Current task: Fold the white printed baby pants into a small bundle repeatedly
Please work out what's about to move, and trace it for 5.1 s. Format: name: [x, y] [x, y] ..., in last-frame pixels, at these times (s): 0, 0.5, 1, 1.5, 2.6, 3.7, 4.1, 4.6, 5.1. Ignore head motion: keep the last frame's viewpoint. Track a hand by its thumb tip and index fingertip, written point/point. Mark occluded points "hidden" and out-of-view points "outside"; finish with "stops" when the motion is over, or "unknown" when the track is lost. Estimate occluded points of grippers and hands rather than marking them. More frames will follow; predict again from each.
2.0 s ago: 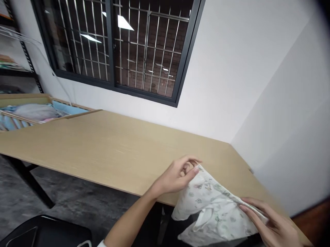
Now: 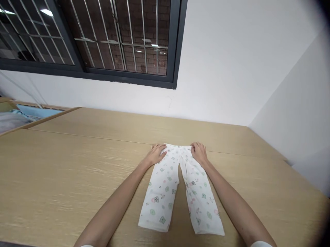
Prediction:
white printed baby pants: [179, 163] [180, 163] [179, 161] [179, 161] [185, 165] [164, 175] [164, 182] [165, 177] [163, 181]
left hand: [166, 152]/[167, 148] [166, 152]/[167, 147] [166, 152]/[166, 146] [165, 152]/[165, 145] [214, 211]/[207, 222] [163, 241]/[162, 217] outside/[171, 240] outside/[167, 226] outside/[166, 221]

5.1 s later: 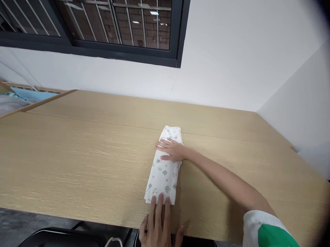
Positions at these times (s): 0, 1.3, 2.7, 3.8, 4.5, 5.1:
white printed baby pants: [165, 163] [166, 161] [169, 166] [170, 153] stops
left hand: [174, 220]/[169, 198] [173, 222]/[169, 199] [159, 239]/[161, 212] [177, 189]/[171, 178] [176, 189]/[173, 172] [176, 190]/[165, 172]
right hand: [160, 159]/[154, 148] [166, 142]/[165, 135] [180, 179]/[172, 175] [160, 177]/[150, 166] [167, 146]/[162, 137] [175, 174]/[174, 176]

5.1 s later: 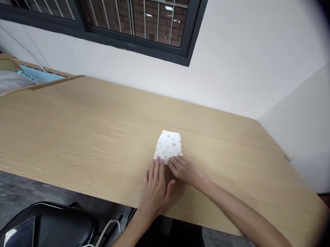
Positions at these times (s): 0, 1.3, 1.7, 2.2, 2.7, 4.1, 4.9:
white printed baby pants: [169, 147] [173, 146] stops
left hand: [171, 179]/[163, 161] [171, 160]/[171, 146] [171, 150]/[172, 137] [170, 148]/[166, 136] [170, 146]/[166, 135] [176, 162]/[177, 156] [168, 147]/[166, 143]
right hand: [172, 166]/[170, 167] [183, 135]/[178, 135] [169, 149]/[170, 137] [172, 157]/[174, 140] [178, 155]/[175, 139] [170, 152]/[162, 143] [179, 142]/[180, 131]

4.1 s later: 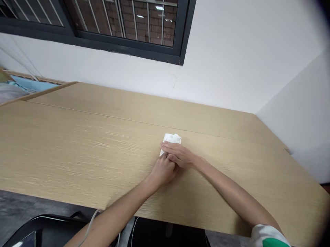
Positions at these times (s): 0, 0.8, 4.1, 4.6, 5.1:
white printed baby pants: [171, 143] [172, 146] hidden outside [187, 168]
left hand: [176, 164]/[177, 158] [167, 150]/[165, 146] unknown
right hand: [169, 155]/[161, 147] [178, 143]/[178, 132] unknown

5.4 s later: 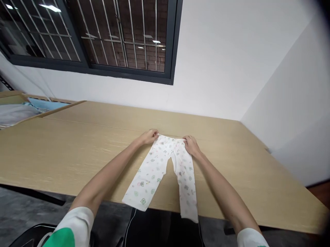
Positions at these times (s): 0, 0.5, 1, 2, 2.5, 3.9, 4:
white printed baby pants: [169, 156] [171, 149] [170, 152] [167, 151] [158, 162] stops
left hand: [158, 136]/[158, 137] [161, 134]/[159, 131] [180, 149]/[178, 150] [187, 181]/[183, 190] [149, 181]/[145, 189] [161, 204]/[159, 185] [162, 206]/[160, 185]
right hand: [186, 141]/[182, 140] [184, 136]/[180, 135] [183, 133]/[183, 133] [181, 130]/[182, 128] [162, 131]/[161, 129] [150, 165]/[147, 153] [153, 151]/[151, 143]

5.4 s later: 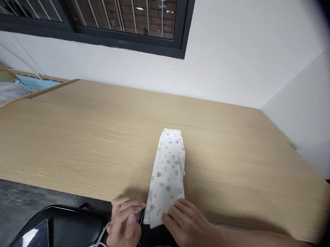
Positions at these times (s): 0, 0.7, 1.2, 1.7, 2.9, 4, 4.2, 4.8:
white printed baby pants: [168, 172] [170, 145] [171, 143] [170, 147] [174, 140] [174, 134] stops
left hand: [132, 212]/[137, 211] [176, 173]/[174, 159] [179, 175]/[173, 165] [178, 175]/[176, 159] [163, 143]/[163, 141] [172, 140]/[172, 129] [169, 139]/[166, 129] [174, 145]/[172, 136]
right hand: [167, 225]/[165, 228] [175, 127]/[169, 126] [156, 164]/[149, 155] [166, 138]/[162, 129] [185, 138]/[182, 140] [172, 140]/[173, 129] [175, 139]/[177, 129] [180, 145]/[176, 132]

